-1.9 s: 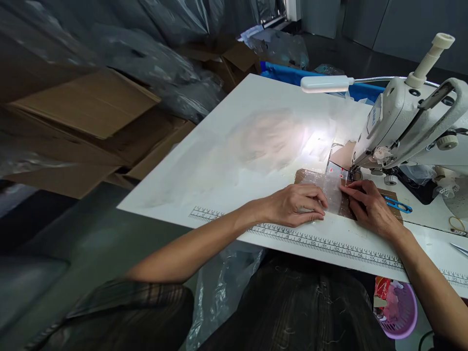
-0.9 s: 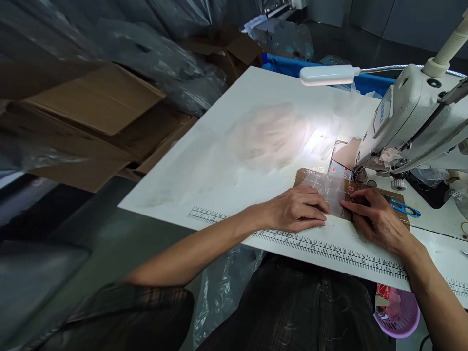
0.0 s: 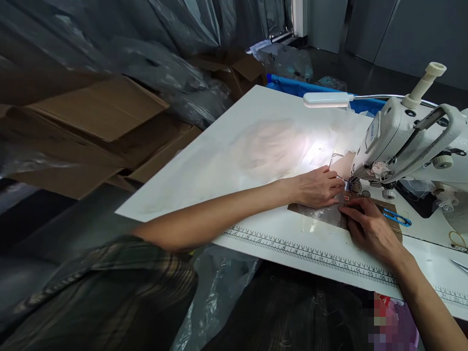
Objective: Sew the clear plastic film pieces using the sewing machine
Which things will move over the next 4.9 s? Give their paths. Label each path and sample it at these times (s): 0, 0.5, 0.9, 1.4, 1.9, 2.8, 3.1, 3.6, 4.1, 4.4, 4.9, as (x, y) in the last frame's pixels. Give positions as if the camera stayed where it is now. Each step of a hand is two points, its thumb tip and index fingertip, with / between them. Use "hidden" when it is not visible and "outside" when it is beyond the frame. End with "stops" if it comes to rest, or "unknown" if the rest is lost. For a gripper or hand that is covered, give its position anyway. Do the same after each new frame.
left hand: (338, 201)/(338, 192) (341, 194)/(340, 188) (339, 196)/(340, 189) (341, 196)/(345, 188) (341, 193)/(345, 186) (342, 196)/(347, 184) stops
right hand: (351, 217)/(336, 210) (354, 215)/(339, 206) (354, 216)/(339, 206) (353, 214)/(338, 199) stops

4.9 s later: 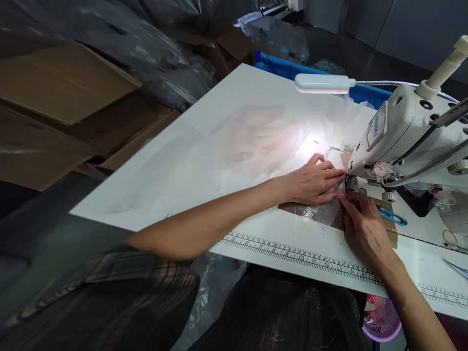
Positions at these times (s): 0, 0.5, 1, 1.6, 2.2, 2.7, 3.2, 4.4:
clear plastic film piece: (328, 209) (328, 208) (328, 209) (331, 211) (331, 206) (332, 199) (336, 188) (338, 194)
left hand: (336, 193)/(345, 181) (338, 194)/(343, 180) (339, 195)/(343, 182) (337, 202)/(334, 197) (339, 197)/(336, 188) (341, 186)/(340, 175) (331, 209)/(334, 206) (335, 207)/(328, 211)
right hand: (349, 213)/(336, 196) (349, 211)/(336, 197) (349, 209)/(337, 197) (350, 209)/(337, 198) (348, 208)/(337, 191) (352, 206)/(344, 190) (362, 197)/(351, 196) (353, 205)/(340, 192)

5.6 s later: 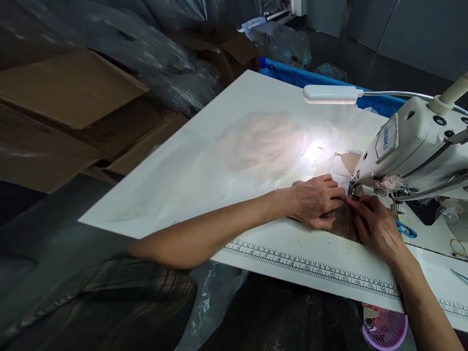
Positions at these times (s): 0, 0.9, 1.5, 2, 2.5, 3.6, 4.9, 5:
clear plastic film piece: (340, 181) (340, 170) (341, 165) (345, 163) (381, 219) (350, 240) (319, 208) (319, 208)
left hand: (334, 218)/(338, 208) (337, 211)/(342, 196) (340, 210)/(347, 188) (353, 200)/(346, 191) (342, 200)/(351, 200) (352, 235)/(353, 237) (320, 188)/(321, 177) (317, 188)/(322, 173)
right hand: (357, 212)/(345, 199) (364, 208)/(356, 197) (378, 212)/(370, 203) (408, 207)/(399, 195) (376, 256)/(367, 238) (373, 268)/(375, 226) unknown

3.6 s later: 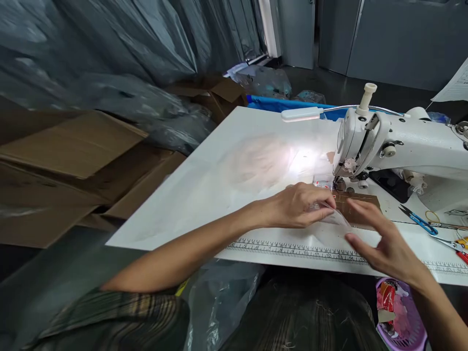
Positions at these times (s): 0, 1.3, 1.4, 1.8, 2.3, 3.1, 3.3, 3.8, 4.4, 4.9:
clear plastic film piece: (331, 215) (309, 204) (309, 203) (287, 205) (289, 161) (286, 160) (287, 162) (284, 222) (301, 207) (334, 290)
left hand: (330, 210)/(333, 213) (306, 186)/(307, 178) (303, 187)/(307, 174) (298, 199)/(318, 185) (286, 146)/(279, 146) (264, 123)/(257, 133) (265, 121)/(259, 133) (312, 208)/(300, 205) (318, 194)/(305, 197) (323, 333)/(336, 275)

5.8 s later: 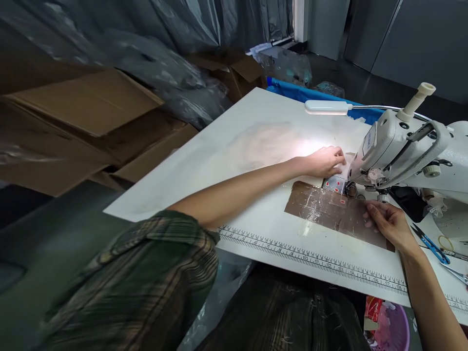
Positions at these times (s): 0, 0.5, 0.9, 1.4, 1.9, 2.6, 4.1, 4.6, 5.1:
clear plastic film piece: (350, 216) (349, 218) (355, 217) (356, 218) (340, 214) (322, 205) stops
left hand: (338, 170)/(339, 166) (323, 252)/(329, 239) (338, 317)/(340, 325) (336, 228)/(344, 228) (331, 209)/(330, 198) (321, 197)/(319, 173) (319, 193)/(317, 176) (318, 192)/(318, 177) (320, 184)/(317, 171)
right hand: (366, 205)/(363, 211) (364, 206)/(362, 204) (366, 205)/(363, 205) (359, 218)/(362, 209) (340, 207)/(342, 204) (346, 209)/(336, 199) (355, 220)/(340, 215) (353, 220)/(338, 215) (350, 219)/(337, 213)

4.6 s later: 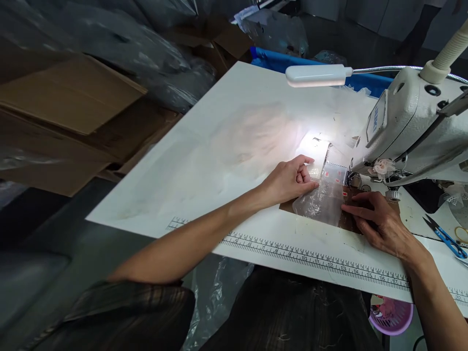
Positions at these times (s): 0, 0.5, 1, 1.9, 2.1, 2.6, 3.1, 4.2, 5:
clear plastic film piece: (322, 197) (322, 196) (327, 203) (327, 204) (327, 203) (327, 203) (327, 204) (329, 202) (332, 202)
left hand: (317, 185)/(316, 166) (318, 175)/(315, 160) (337, 197)/(333, 189) (339, 192)/(344, 180) (339, 191)/(343, 179) (339, 189)/(342, 179) (339, 191)/(342, 181) (340, 191)/(344, 178) (339, 198)/(337, 191)
right hand: (357, 215)/(340, 209) (354, 214)/(339, 207) (352, 214)/(338, 208) (351, 210)/(338, 195) stops

